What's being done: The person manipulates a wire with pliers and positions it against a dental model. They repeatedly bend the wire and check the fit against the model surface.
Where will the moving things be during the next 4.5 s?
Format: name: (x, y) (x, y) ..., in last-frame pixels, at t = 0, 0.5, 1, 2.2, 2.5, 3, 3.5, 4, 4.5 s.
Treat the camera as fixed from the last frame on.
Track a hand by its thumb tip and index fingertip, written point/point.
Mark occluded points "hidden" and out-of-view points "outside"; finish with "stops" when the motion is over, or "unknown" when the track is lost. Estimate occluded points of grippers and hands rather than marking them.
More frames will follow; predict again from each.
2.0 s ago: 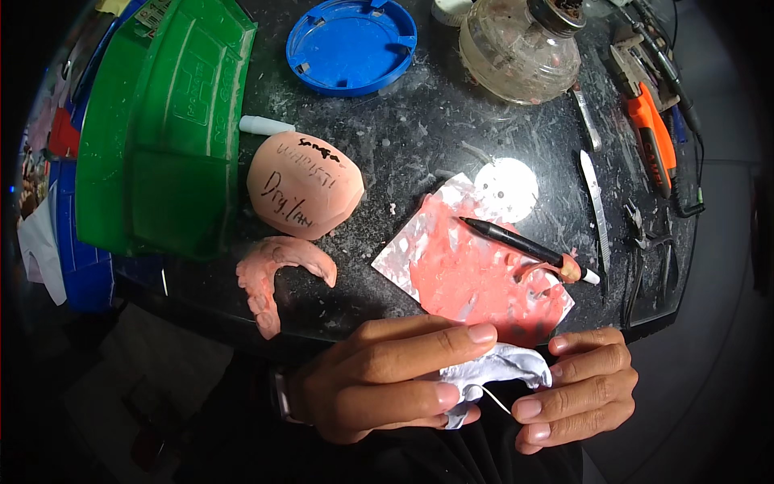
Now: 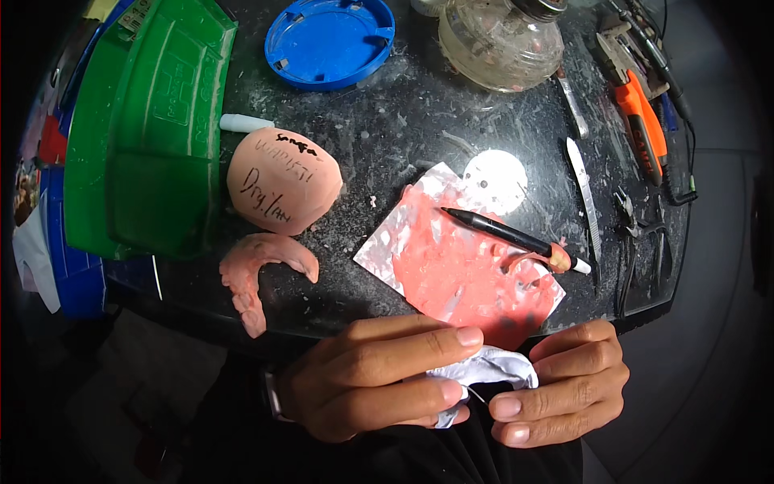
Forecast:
white dental model: (487, 365) (486, 380) (476, 342) (421, 287) stops
thin metal wire: (483, 401) (484, 411) (495, 392) (464, 463) (455, 478) (432, 462) (455, 475) outside outside
steel pliers: (629, 244) (629, 244) (629, 244) (629, 244) (648, 270) (729, 258) (601, 193) stops
steel pliers: (662, 248) (662, 248) (662, 248) (662, 248) (662, 248) (662, 248) (682, 278) outside outside
left hand: (466, 401)/(452, 382) (458, 381)/(429, 388) (454, 382)/(439, 366) outside (449, 480)/(452, 476) (430, 473)/(421, 472) (415, 462)/(427, 471) (436, 482)/outside outside
right hand: (493, 422)/(493, 427) (503, 414)/(488, 436) (498, 412)/(497, 428) (624, 302)/(640, 304) (630, 271)/(637, 275) (722, 272)/(712, 265) (671, 250)/(678, 253) (585, 424)/(594, 395) (472, 413)/(498, 423)

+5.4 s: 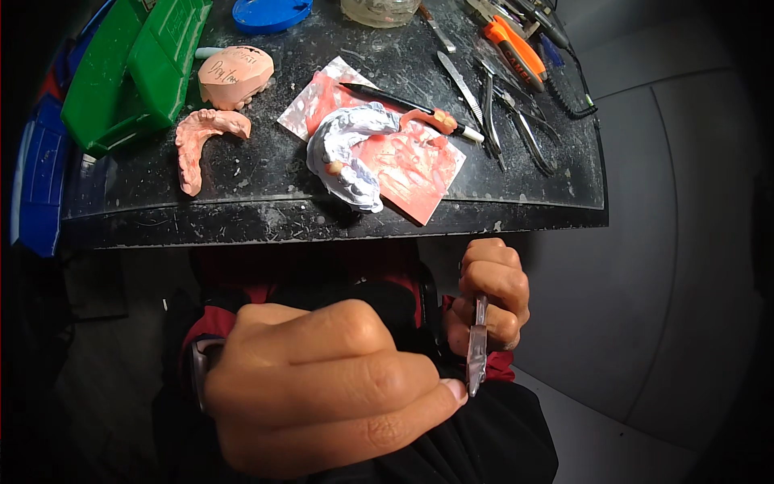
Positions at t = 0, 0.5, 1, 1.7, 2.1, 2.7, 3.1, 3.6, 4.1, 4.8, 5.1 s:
white dental model: (331, 145) (331, 145) (331, 145) (331, 145) (331, 145) (331, 145) (331, 145) (331, 145) (331, 145) (383, 160) (390, 163)
thin metal wire: (469, 394) (469, 399) (468, 388) (467, 373) (461, 352) (447, 311) (433, 291) (410, 304) (411, 165) (424, 206) (426, 243)
steel pliers: (479, 333) (470, 331) (455, 329) (466, 307) (467, 314) (458, 276) (535, 141) (532, 135) stops
left hand: (439, 386)/(454, 396) (413, 391)/(437, 396) (446, 397)/(446, 385) (428, 351)/(440, 361) (437, 360)/(444, 372) (412, 312)/(429, 314) (420, 280)/(409, 263) (436, 358)/(409, 305) (379, 240)/(320, 98) (382, 235)/(343, 152) (369, 219)/(359, 164)
right hand: (425, 314)/(462, 300) (417, 304)/(449, 294) (427, 351)/(440, 299) (430, 306)/(444, 272) (441, 333)/(452, 279) (437, 313)/(450, 255) (541, 157)/(542, 146) (393, 315)/(387, 320) (409, 220)/(441, 181) (419, 246)/(448, 212) (428, 297)/(454, 250)

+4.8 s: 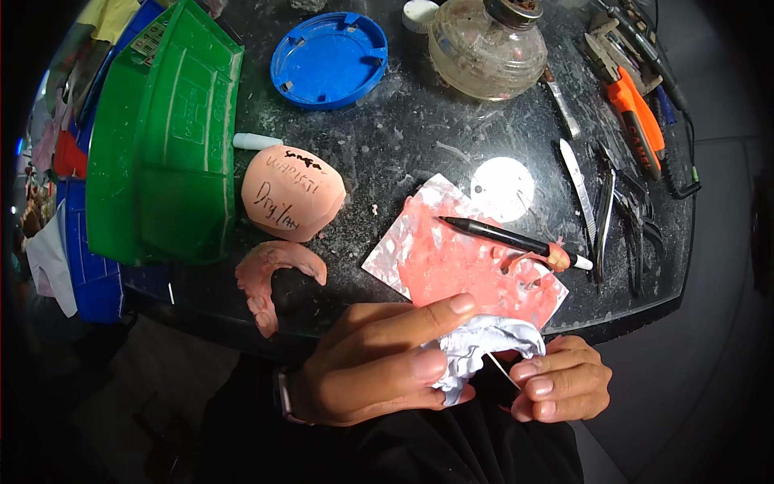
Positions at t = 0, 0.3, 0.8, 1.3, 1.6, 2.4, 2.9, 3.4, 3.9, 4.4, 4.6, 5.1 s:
white dental model: (480, 340) (486, 348) (486, 347) (485, 347) (483, 349) (484, 348) (484, 349) (481, 344) (482, 346) (470, 365) (465, 370) (475, 364)
thin metal wire: (508, 376) (501, 394) (502, 407) (497, 401) (496, 402) (501, 403) (500, 405) (502, 411) (495, 392) (504, 416) stops
left hand: (464, 383)/(438, 357) (454, 373)/(453, 366) (469, 373)/(464, 366) (458, 373)/(455, 366) (455, 371)/(447, 373) (462, 369)/(450, 369) (458, 370)/(451, 370) (449, 370)/(449, 366) (451, 370)/(457, 372) (464, 370)/(453, 373) (471, 365)/(450, 372) (461, 369)/(452, 375)
right hand: (493, 404)/(524, 408) (488, 432)/(519, 426) (480, 440)/(513, 432) (482, 433)/(503, 424) (486, 431)/(504, 423) (488, 443)/(506, 426) (490, 444)/(506, 431) (472, 427)/(499, 424) (481, 429)/(502, 423) (444, 404)/(472, 374) (441, 407)/(469, 378) (450, 410)/(482, 379)

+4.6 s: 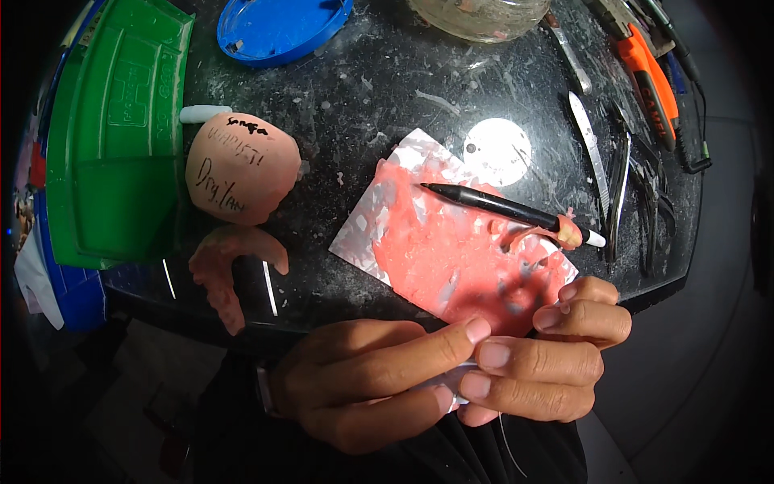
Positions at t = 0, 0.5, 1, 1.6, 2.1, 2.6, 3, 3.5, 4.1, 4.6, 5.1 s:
white dental model: (457, 378) (470, 370) (472, 363) (472, 357) (475, 357) (474, 366) (472, 366) (473, 364) (418, 300) stops
thin metal wire: (502, 423) (504, 419) (506, 420) (509, 415) (509, 416) (502, 421) (496, 422) (503, 423) (531, 463) outside outside
left hand: (467, 360)/(440, 372) (455, 365)/(443, 376) (471, 364)/(447, 369) (467, 371)/(446, 369) (467, 367)/(454, 367) (469, 363)/(455, 370) (459, 364)/(448, 372) (458, 372)/(448, 375) (458, 466)/(437, 424) (456, 480)/(448, 475) (432, 474)/(431, 469)
right hand: (430, 411)/(464, 379) (441, 415)/(479, 380) (440, 422)/(469, 388) (445, 396)/(472, 374) (440, 391)/(464, 379) (448, 429)/(485, 405) (454, 418)/(502, 397) (455, 406)/(500, 403) (472, 434)/(513, 442) outside (624, 206)/(654, 204)

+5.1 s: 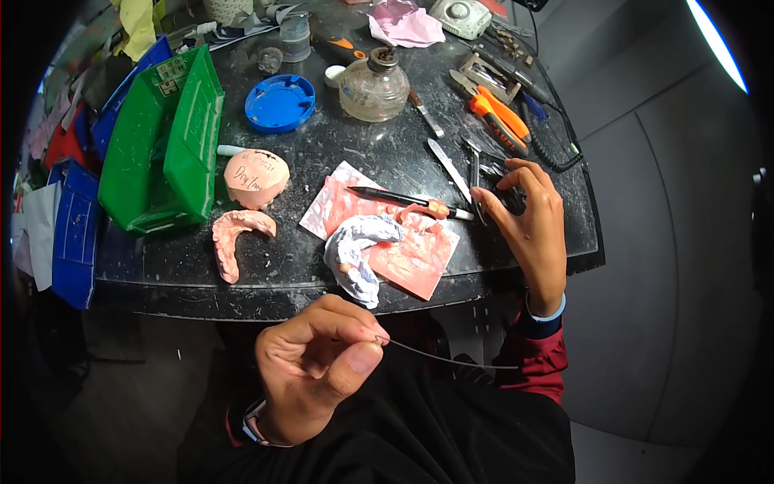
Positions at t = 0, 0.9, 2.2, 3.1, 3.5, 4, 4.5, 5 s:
thin metal wire: (441, 359) (491, 370) (516, 381) (496, 391) (479, 355) (437, 329) (422, 276) (406, 269)
steel pliers: (475, 175) (488, 314) (461, 349) (451, 366) (444, 341) (476, 202) stops
left hand: (373, 355)/(369, 340) (384, 361)/(387, 351) (403, 384)/(402, 377) (403, 391)/(384, 381) (383, 365)/(373, 364) (377, 346)/(369, 341) (352, 328)/(322, 241) (385, 321)/(339, 219)
right hand: (481, 194)/(509, 187) (447, 338)/(488, 304) (426, 352)/(461, 321) (425, 370)/(448, 340) (428, 354)/(452, 326) (465, 308)/(484, 263) (438, 309)/(431, 276) (410, 299)/(408, 257)

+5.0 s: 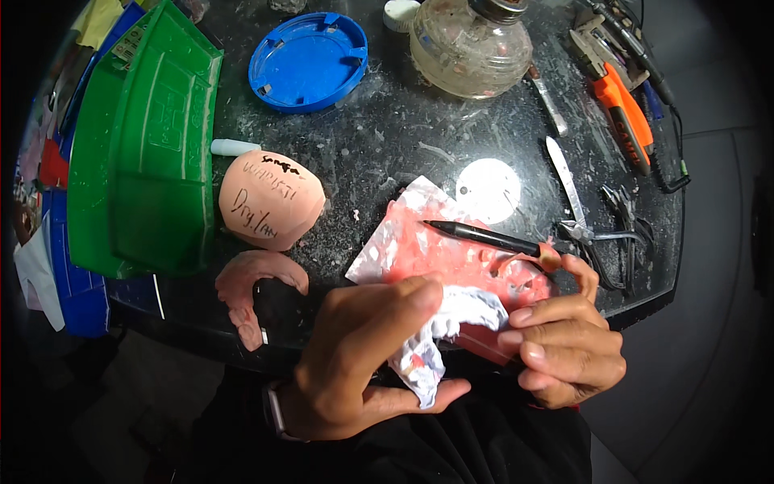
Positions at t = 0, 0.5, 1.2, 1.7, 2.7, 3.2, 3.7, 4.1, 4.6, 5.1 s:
white dental model: (445, 321) (469, 347) (470, 349) (470, 345) (465, 352) (461, 354) (464, 353) (461, 348) (420, 314) (420, 314)
thin metal wire: (498, 353) (504, 396) (494, 401) (498, 394) (481, 388) (477, 384) (484, 386) (481, 382) (528, 415) (463, 480)
left hand: (453, 386)/(422, 295) (451, 368)/(434, 371) (455, 365)/(435, 372) (461, 374)/(440, 363) (458, 391)/(437, 373) (451, 394)/(435, 376) (457, 400)/(440, 375) (462, 397)/(439, 366) (459, 454)/(438, 441) outside
right hand: (493, 389)/(508, 347) (504, 428)/(518, 401) (486, 426)/(500, 406) (487, 431)/(503, 398) (480, 410)/(489, 393) (475, 408)/(480, 400) (478, 411)/(487, 401) (475, 401)/(485, 397) (512, 428)/(512, 438) (507, 446)/(529, 440)

